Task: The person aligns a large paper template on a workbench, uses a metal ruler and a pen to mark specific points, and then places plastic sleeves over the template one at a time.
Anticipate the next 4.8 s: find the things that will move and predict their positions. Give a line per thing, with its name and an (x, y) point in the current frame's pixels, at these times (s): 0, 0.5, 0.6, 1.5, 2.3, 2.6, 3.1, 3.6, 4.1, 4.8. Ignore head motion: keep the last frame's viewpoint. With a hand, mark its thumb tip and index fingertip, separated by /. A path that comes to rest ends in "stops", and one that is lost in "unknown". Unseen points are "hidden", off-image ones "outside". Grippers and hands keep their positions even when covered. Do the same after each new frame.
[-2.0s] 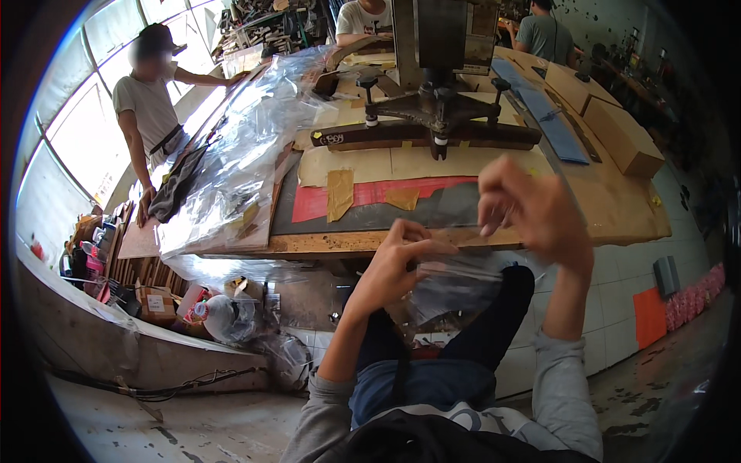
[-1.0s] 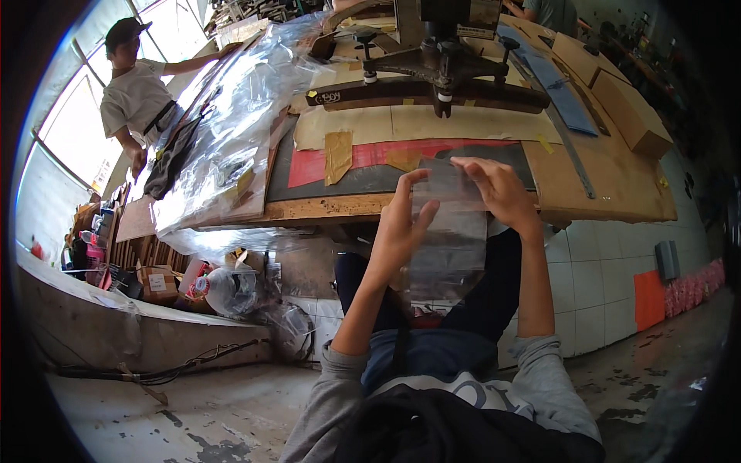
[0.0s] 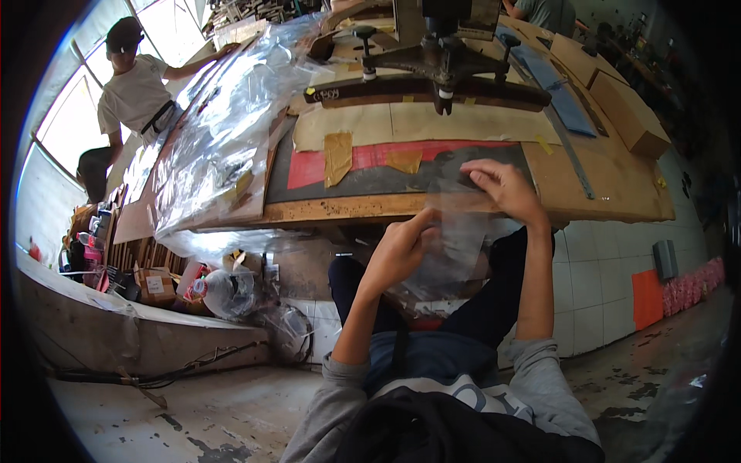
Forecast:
clear plastic sleeve: (449, 237) (440, 226) (437, 226) (434, 213) (437, 212) (446, 211) (447, 208) (446, 208) (446, 208) (448, 203)
left hand: (435, 231)/(436, 216) (422, 230)/(427, 225) (419, 231)/(420, 226) (423, 168)/(427, 162) (425, 150)/(422, 143) (431, 150)/(425, 145) stops
right hand: (471, 172)/(465, 169) (463, 165)/(467, 140) (461, 164)/(460, 143) (455, 136)/(455, 141) (459, 133)/(459, 129) (464, 133)/(465, 129) (465, 132)/(466, 127) (465, 134)/(466, 129) (465, 134)/(466, 129) (500, 172)/(494, 139)

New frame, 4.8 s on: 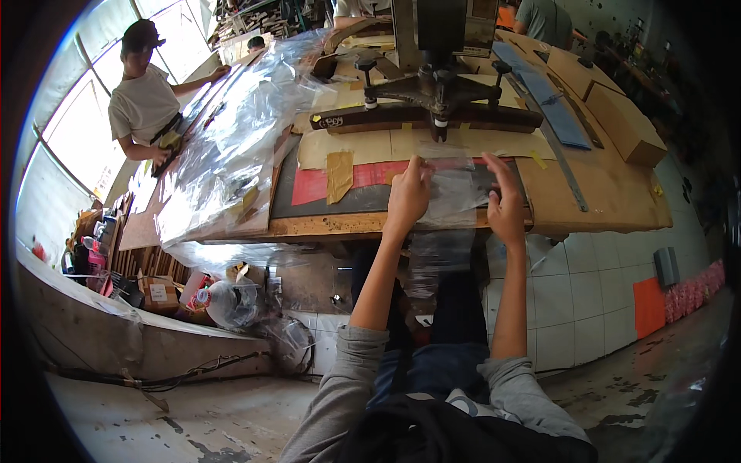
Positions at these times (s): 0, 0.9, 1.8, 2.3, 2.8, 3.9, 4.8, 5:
left hand: (430, 172)/(424, 164) (431, 181)/(423, 177) (430, 182)/(421, 178) (430, 183)/(420, 178) (432, 183)/(421, 177) (435, 184)/(424, 175) (428, 194)/(426, 185) (434, 210)/(433, 204)
right hand: (495, 187)/(489, 157) (469, 205)/(466, 199) (470, 205)/(467, 200) (470, 206)/(467, 200) (470, 206)/(467, 200) (472, 208)/(468, 201) (482, 153)/(483, 150) (473, 154)/(474, 137)

